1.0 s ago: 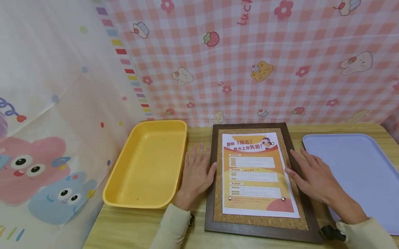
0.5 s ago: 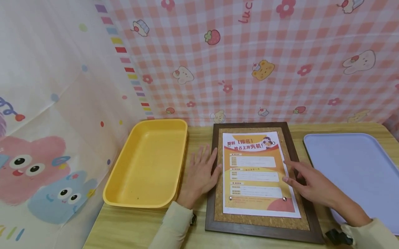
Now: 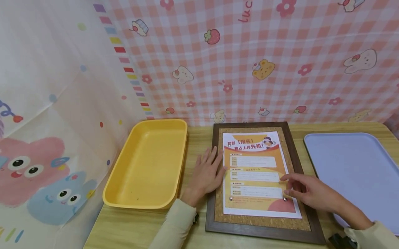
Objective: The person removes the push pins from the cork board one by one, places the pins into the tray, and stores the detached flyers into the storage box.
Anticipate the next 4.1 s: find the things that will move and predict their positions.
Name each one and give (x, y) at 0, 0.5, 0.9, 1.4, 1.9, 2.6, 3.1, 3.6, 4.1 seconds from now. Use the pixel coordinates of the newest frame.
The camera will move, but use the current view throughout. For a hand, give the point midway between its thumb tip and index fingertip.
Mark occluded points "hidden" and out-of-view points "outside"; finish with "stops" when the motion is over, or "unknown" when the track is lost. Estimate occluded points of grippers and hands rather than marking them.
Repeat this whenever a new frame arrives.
right hand: (276, 183) (276, 192) (277, 194) (277, 195) (279, 196) (280, 196) (281, 197) (283, 199) (281, 196)

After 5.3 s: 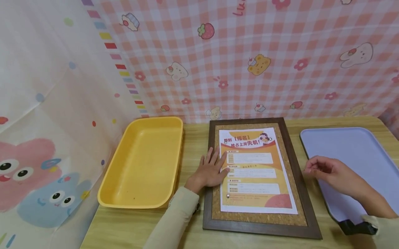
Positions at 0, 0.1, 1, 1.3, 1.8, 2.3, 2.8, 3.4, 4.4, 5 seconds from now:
silver push pin: (304, 172) (309, 169) (319, 156) (320, 157) (318, 159) (318, 161) (318, 161) hidden (316, 160) (316, 160)
right hand: (301, 168) (305, 165) (313, 155) (313, 155) (312, 157) (313, 158) (313, 159) (306, 156) (251, 175) (234, 186)

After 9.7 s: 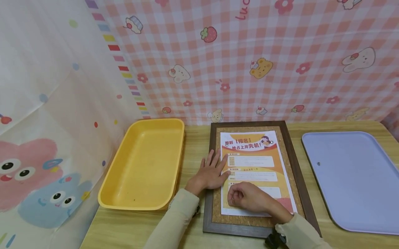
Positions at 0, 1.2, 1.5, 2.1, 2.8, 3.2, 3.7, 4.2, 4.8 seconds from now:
silver push pin: (230, 200) (235, 196) (241, 191) (261, 184) (286, 175) (299, 169) (313, 163) (320, 158) (324, 161)
right hand: (228, 198) (235, 190) (239, 186) (258, 181) (283, 171) (295, 166) (306, 160) (313, 157) (316, 158)

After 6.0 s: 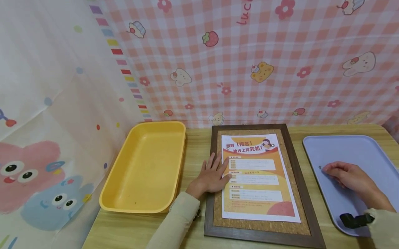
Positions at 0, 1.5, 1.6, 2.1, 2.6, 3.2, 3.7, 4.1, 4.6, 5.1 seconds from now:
right hand: (315, 168) (316, 168) (316, 168) (315, 161) (294, 150) (278, 146) (273, 145) (270, 144) stops

